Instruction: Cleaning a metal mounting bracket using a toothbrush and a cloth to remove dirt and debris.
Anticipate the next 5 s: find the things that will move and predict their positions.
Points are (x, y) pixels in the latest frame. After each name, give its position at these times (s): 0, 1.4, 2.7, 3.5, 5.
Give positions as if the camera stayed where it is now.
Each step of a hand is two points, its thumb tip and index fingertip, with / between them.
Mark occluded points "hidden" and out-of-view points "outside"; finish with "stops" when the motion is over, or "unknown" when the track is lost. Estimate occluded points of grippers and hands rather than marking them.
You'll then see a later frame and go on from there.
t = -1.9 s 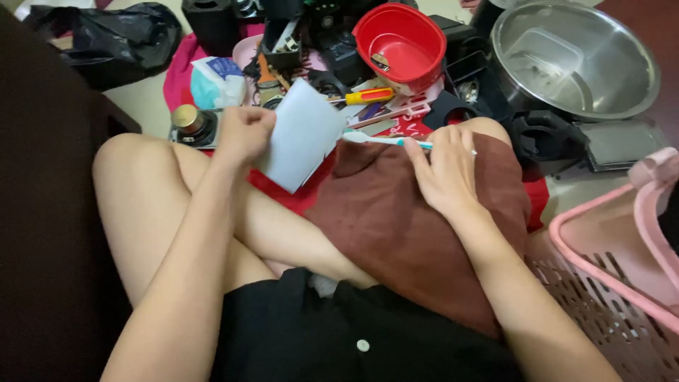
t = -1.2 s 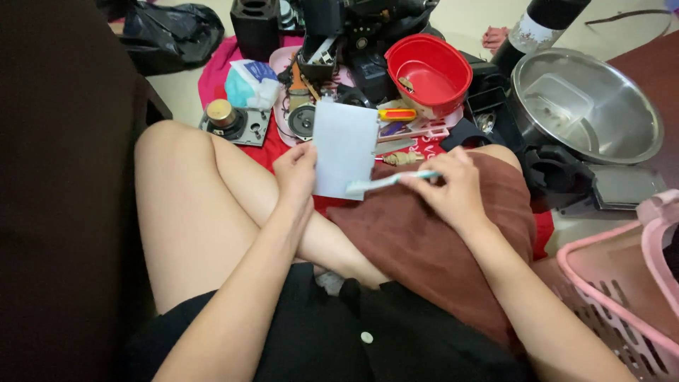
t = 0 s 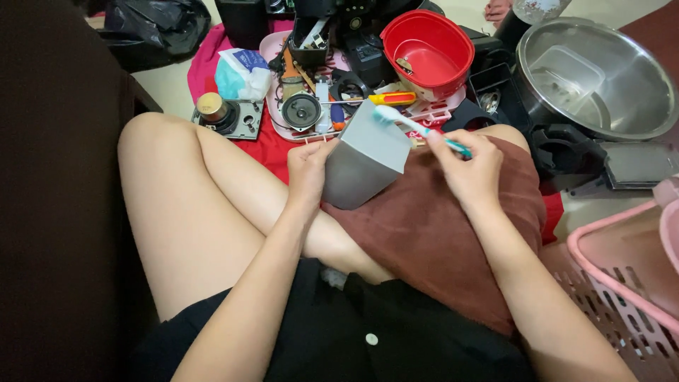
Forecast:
silver and brown box-shaped housing: (365, 156) (339, 151) stops
white and teal toothbrush: (424, 132) (444, 116) (397, 147) (394, 127) (387, 138)
left hand: (333, 140)/(334, 154) (408, 182)/(418, 172) (388, 228)/(361, 218) (351, 195)/(306, 130) (347, 190)/(301, 129)
right hand: (428, 138)/(437, 143) (449, 127)/(453, 130) (375, 150)/(399, 152) (398, 125)/(407, 135) (389, 139)/(407, 141)

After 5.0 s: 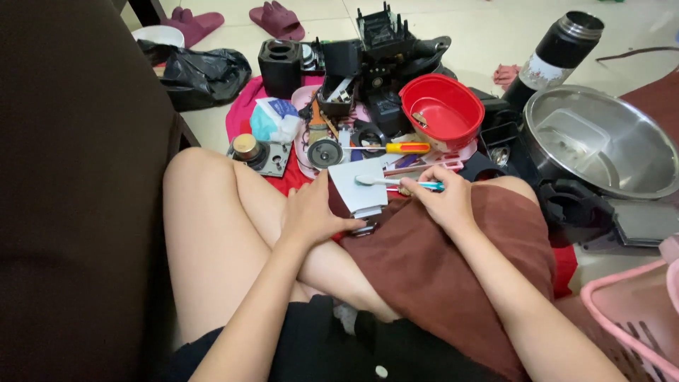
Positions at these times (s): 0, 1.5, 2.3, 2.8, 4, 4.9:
white and teal toothbrush: (401, 183) (397, 183) (394, 183) (403, 177) (417, 194) (418, 185)
right hand: (402, 183)/(419, 186) (402, 183)/(403, 181) (399, 183)/(404, 184) (406, 178)/(415, 179) (424, 172)/(434, 195) (429, 162)/(441, 189)

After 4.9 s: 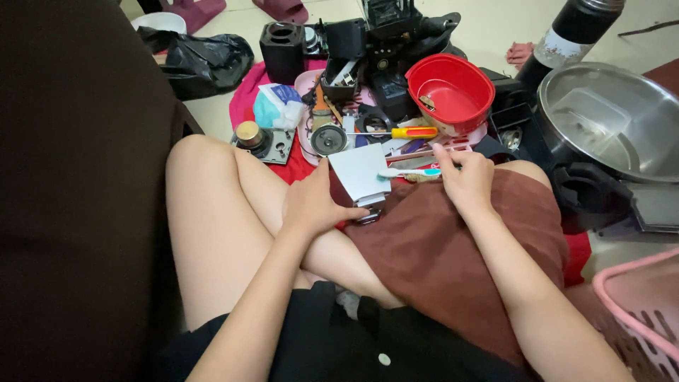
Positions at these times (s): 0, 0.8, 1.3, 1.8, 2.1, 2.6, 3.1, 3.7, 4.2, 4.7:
silver and brown box-shaped housing: (359, 179) (374, 194) (372, 189) (368, 187) (363, 186) stops
white and teal toothbrush: (424, 172) (421, 181) (414, 167) (414, 170) (403, 186) (420, 182) (413, 169) (414, 170) (409, 204) (412, 196)
left hand: (365, 215)/(330, 165) (362, 233)/(351, 161) (365, 230)/(344, 161) (365, 227)/(340, 160) (364, 226)/(337, 165) (362, 231)/(335, 169) (359, 230)/(333, 167) (359, 229)/(331, 164) (363, 233)/(334, 154) (353, 233)/(329, 157)
right hand: (435, 148)/(448, 176) (433, 148)/(442, 176) (411, 161)/(434, 169) (412, 166)/(427, 174) (402, 183)/(410, 182) (413, 183)/(433, 193) (418, 172)/(438, 187) (412, 172)/(432, 189) (399, 217)/(418, 203) (407, 199)/(421, 202)

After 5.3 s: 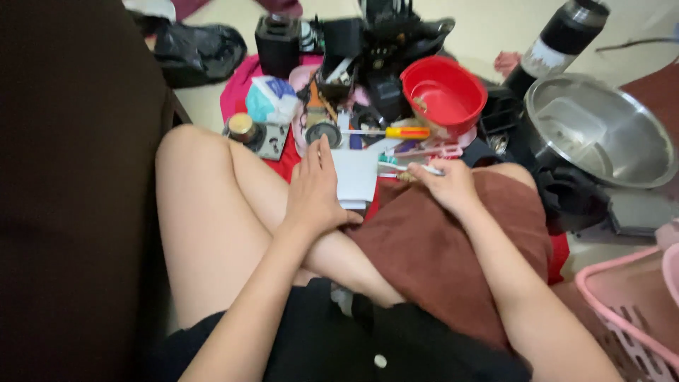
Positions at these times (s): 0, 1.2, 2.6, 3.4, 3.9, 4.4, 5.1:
silver and brown box-shaped housing: (352, 181) (430, 201) (372, 194) stops
white and teal toothbrush: (414, 168) (512, 137) (416, 176) (415, 177) (411, 174) (424, 174) (415, 176)
left hand: (357, 224)/(322, 138) (422, 247)/(377, 191) (391, 233)/(391, 235) (423, 231)/(413, 202) (445, 227)/(414, 196) (427, 222)/(418, 193) (428, 233)/(433, 192)
right hand: (411, 168)/(427, 182) (512, 142)/(494, 149) (391, 182)/(418, 181) (390, 181)/(420, 181) (387, 178)/(413, 178) (401, 161)/(423, 178) (403, 165)/(415, 174)

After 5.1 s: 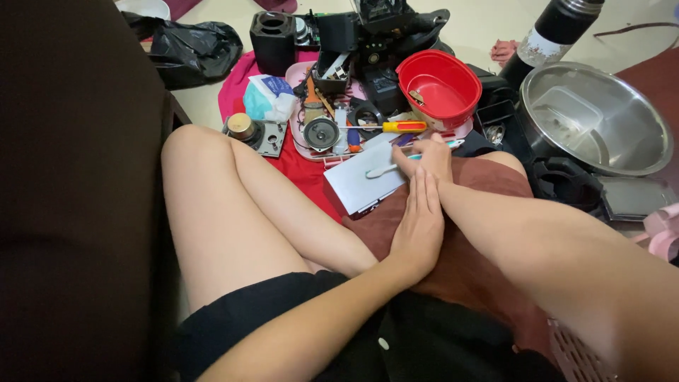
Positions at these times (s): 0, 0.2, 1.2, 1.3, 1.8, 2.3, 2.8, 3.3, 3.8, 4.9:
white and teal toothbrush: (413, 159) (424, 153) (420, 158) (429, 155) (423, 156) (420, 159) (429, 156) (425, 157) (411, 163) (402, 157)
left hand: (425, 216)/(430, 174) (429, 233)/(444, 178) (436, 234)/(434, 188) (436, 234)/(435, 187) (436, 233)/(435, 187) (435, 233)/(436, 187) (434, 234)/(434, 188) (434, 234)/(434, 190) (435, 234)/(431, 191) (414, 222)/(409, 201)
right hand: (399, 148)/(413, 157) (413, 139)/(423, 153) (415, 145)/(418, 158) (427, 142)/(426, 154) (419, 143)/(419, 152) (412, 146)/(416, 158) (429, 142)/(427, 156) (421, 144)/(423, 154) (397, 148)/(408, 161) (390, 158)/(399, 154)

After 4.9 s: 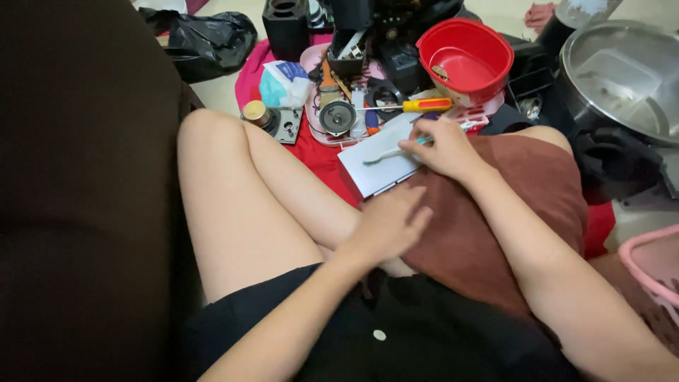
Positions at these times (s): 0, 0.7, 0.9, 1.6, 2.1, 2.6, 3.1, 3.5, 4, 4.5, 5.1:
white and teal toothbrush: (416, 144) (406, 147) (433, 126) (421, 127) (400, 131) (417, 137) (422, 156) (418, 162) (420, 146) (415, 135) (419, 153)
left hand: (428, 214)/(423, 191) (341, 189)/(327, 191) (341, 188)/(328, 189) (341, 189)/(332, 185) (341, 187)/(332, 182) (335, 190)/(330, 187) (338, 190)/(335, 184) stops
right hand: (404, 146)/(413, 141) (396, 155)/(404, 146) (412, 125)/(425, 123) (401, 130)/(412, 125) (383, 138)/(391, 132) (398, 144)/(405, 135) (425, 153)/(429, 143) (420, 161)/(425, 150) (417, 146)/(424, 136) (413, 133)/(422, 126) (416, 154)/(423, 143)

